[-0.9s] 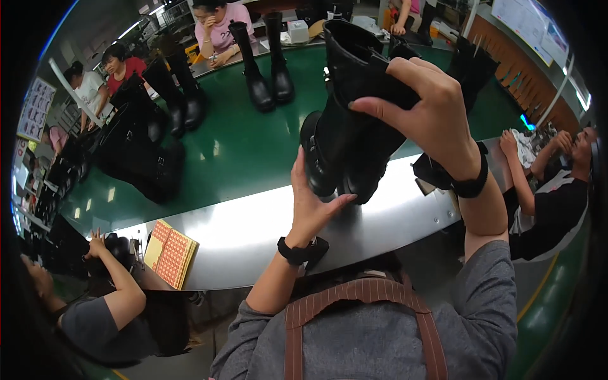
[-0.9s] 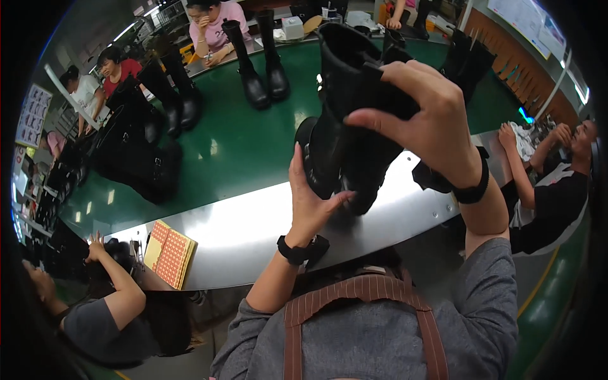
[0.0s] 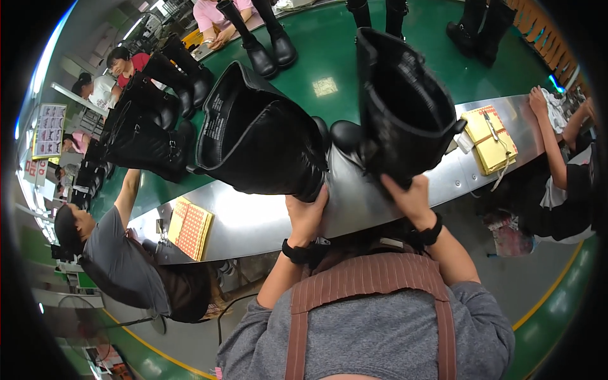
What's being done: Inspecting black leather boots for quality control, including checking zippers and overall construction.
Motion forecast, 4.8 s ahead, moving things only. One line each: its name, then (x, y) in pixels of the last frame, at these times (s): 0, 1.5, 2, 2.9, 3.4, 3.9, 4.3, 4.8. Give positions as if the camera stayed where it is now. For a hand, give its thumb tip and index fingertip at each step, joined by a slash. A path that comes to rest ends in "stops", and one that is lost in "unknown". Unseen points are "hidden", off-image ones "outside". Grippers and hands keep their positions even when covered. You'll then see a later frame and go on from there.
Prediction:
black quilted leather boot: (275, 147) (271, 148) (266, 143) (265, 147) (252, 148) stops
black quilted leather boot: (399, 119) (442, 109) (442, 109) (442, 109) (442, 109) (452, 109) (448, 106) (443, 106)
left hand: (325, 187)/(303, 172) (329, 199)/(315, 191) (279, 196)/(209, 177) (329, 198)/(295, 175) (312, 189)/(291, 181) (388, 170)/(381, 156) (401, 160)/(401, 169) (414, 131)/(421, 144)
right hand: (385, 177)/(391, 164) (317, 159)/(325, 181) (305, 154)/(316, 173) (300, 148)/(313, 170) (390, 198)/(404, 201) (413, 174)/(416, 163) stops

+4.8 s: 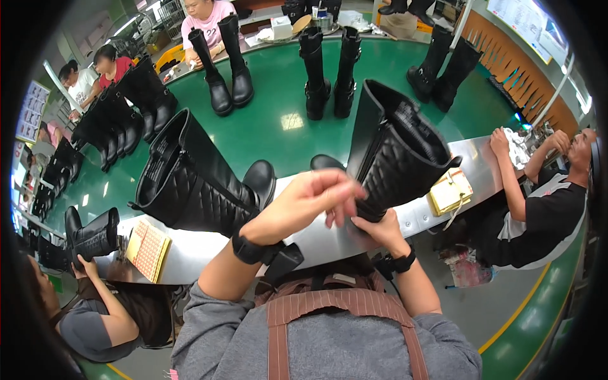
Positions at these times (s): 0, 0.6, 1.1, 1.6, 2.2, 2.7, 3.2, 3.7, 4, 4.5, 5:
black quilted leather boot: (201, 185) (210, 182) (226, 210) (228, 209) (275, 238) (268, 146) (244, 128) (249, 132) (248, 127) (319, 147) (350, 181)
black quilted leather boot: (391, 157) (382, 160) (359, 186) (358, 188) (343, 231) (364, 150) (310, 116) (314, 120) (317, 116) (353, 190) (372, 218)
left hand: (349, 189)/(357, 200) (262, 237)/(253, 217) (271, 222)/(277, 211) (277, 228)/(285, 211) (263, 202)/(261, 182) (253, 199)/(276, 188) (236, 200)/(258, 186) (237, 201)/(259, 187) (241, 203)/(259, 186) (260, 202)/(284, 195) (272, 200)/(278, 177)
right hand: (355, 219)/(360, 207) (352, 219)/(360, 198) (325, 209)/(319, 201) (336, 212)/(315, 206) (342, 179)/(330, 168) (338, 180)/(317, 182) (352, 181)/(332, 177) (354, 182)/(335, 176) (352, 184)/(334, 177) (334, 219)/(339, 191) (345, 225)/(333, 193)

